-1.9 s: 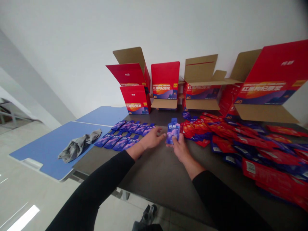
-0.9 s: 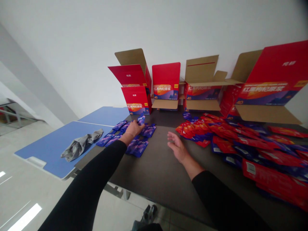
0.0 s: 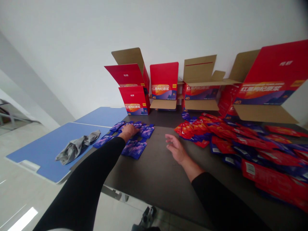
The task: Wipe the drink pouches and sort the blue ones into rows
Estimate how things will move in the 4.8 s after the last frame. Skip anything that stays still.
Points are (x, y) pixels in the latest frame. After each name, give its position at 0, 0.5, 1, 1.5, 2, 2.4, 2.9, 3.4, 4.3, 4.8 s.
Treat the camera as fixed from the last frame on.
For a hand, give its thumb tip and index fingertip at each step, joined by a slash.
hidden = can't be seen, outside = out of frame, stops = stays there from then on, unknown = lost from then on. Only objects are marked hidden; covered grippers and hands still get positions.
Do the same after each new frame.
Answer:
blue drink pouch: hidden hidden hidden hidden hidden (191, 142) (173, 148) (173, 148) (169, 143) (163, 134)
blue drink pouch: hidden hidden hidden hidden hidden hidden hidden hidden (180, 143) (176, 134)
left hand: (140, 129)/(133, 128) (152, 133)/(150, 134) (170, 142)/(167, 144) (173, 142)/(170, 145) (174, 142)/(171, 145) (178, 141)/(175, 146) (182, 147)/(184, 146) (181, 146)/(184, 144) (177, 139)/(182, 140) (178, 138)/(176, 135)
right hand: (168, 146)/(165, 137) (171, 145)/(168, 142) (175, 144)/(173, 145) (187, 138)/(184, 137) (197, 138)/(198, 139) (197, 144)/(199, 146) (181, 154)/(181, 155) (208, 140)/(207, 140) (187, 150)/(185, 147) (180, 136)/(181, 136)

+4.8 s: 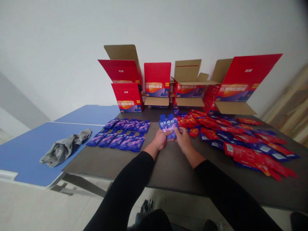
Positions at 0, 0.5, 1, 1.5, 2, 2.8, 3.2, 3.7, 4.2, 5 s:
blue drink pouch: (164, 125) (164, 125) (143, 119) (139, 122) (137, 124) stops
blue drink pouch: (172, 127) (175, 128) (172, 129) (171, 130) (171, 130) (171, 126) (169, 129) (169, 124) (148, 120) (144, 124)
left hand: (174, 130)/(171, 128) (170, 128)/(163, 126) (144, 122)/(139, 119) (140, 124)/(137, 124) (138, 125)/(134, 124) (171, 123)/(169, 125) (167, 120)/(162, 120) (175, 130)/(164, 124) (151, 125)/(144, 121) (148, 129)/(141, 125)
right hand: (176, 128)/(176, 129) (176, 128)/(173, 130) (172, 129)/(171, 131) (171, 129)/(170, 133) (171, 129)/(170, 132) (172, 131)/(169, 128) (169, 132)/(167, 132) (171, 133)/(169, 128) (167, 137)/(166, 129) (168, 138)/(165, 130)

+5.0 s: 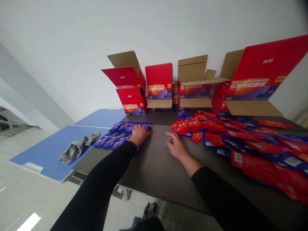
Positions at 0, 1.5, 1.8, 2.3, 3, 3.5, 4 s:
blue drink pouch: hidden hidden hidden hidden (176, 142) (168, 133) (170, 133)
left hand: (150, 132)/(144, 128) (175, 135)/(177, 138) (177, 135)/(178, 138) (178, 136)/(179, 139) (179, 139)/(181, 140) (169, 129)/(170, 128) (170, 129)/(170, 128)
right hand: (168, 142)/(165, 134) (188, 137)/(190, 134) (189, 136)/(191, 138) (190, 136)/(191, 137) (176, 151)/(177, 153) (178, 135)/(175, 128) (181, 132)/(181, 131)

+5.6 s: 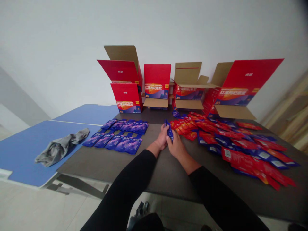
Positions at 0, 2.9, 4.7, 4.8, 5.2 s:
blue drink pouch: (168, 130) hidden (109, 124) stops
blue drink pouch: (170, 133) (164, 137) (132, 115) (129, 117) (121, 123)
right hand: (168, 137)/(169, 129) (170, 135)/(167, 134) (167, 135)/(165, 137) stops

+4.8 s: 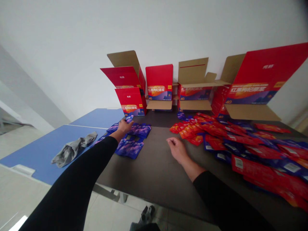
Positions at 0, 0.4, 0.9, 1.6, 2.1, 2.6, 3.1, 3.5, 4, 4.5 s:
blue drink pouch: (132, 121) (125, 126) (125, 127) stops
blue drink pouch: hidden hidden hidden hidden hidden hidden (208, 140) (197, 130) (172, 135) (173, 137)
right hand: (169, 140)/(167, 142) (169, 140)/(167, 142) (169, 140)/(167, 142) (171, 138)/(171, 143) (184, 139)/(184, 140) (208, 149)/(205, 145) (209, 146)/(209, 148) (207, 132)/(206, 136) (175, 144)/(175, 148) (203, 136)/(202, 137)

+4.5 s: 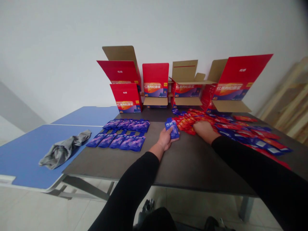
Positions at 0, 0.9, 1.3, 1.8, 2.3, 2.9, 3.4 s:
blue drink pouch: (172, 129) (172, 127) (170, 127) (168, 125) stops
blue drink pouch: hidden hidden (198, 124) (177, 121) (174, 125) (171, 127) (175, 126)
right hand: (197, 127)/(196, 128) (197, 130)/(195, 130) (208, 123)/(207, 125) (184, 125)/(185, 125) (178, 130)/(177, 132) (178, 134)/(173, 127) (180, 131)/(180, 125)

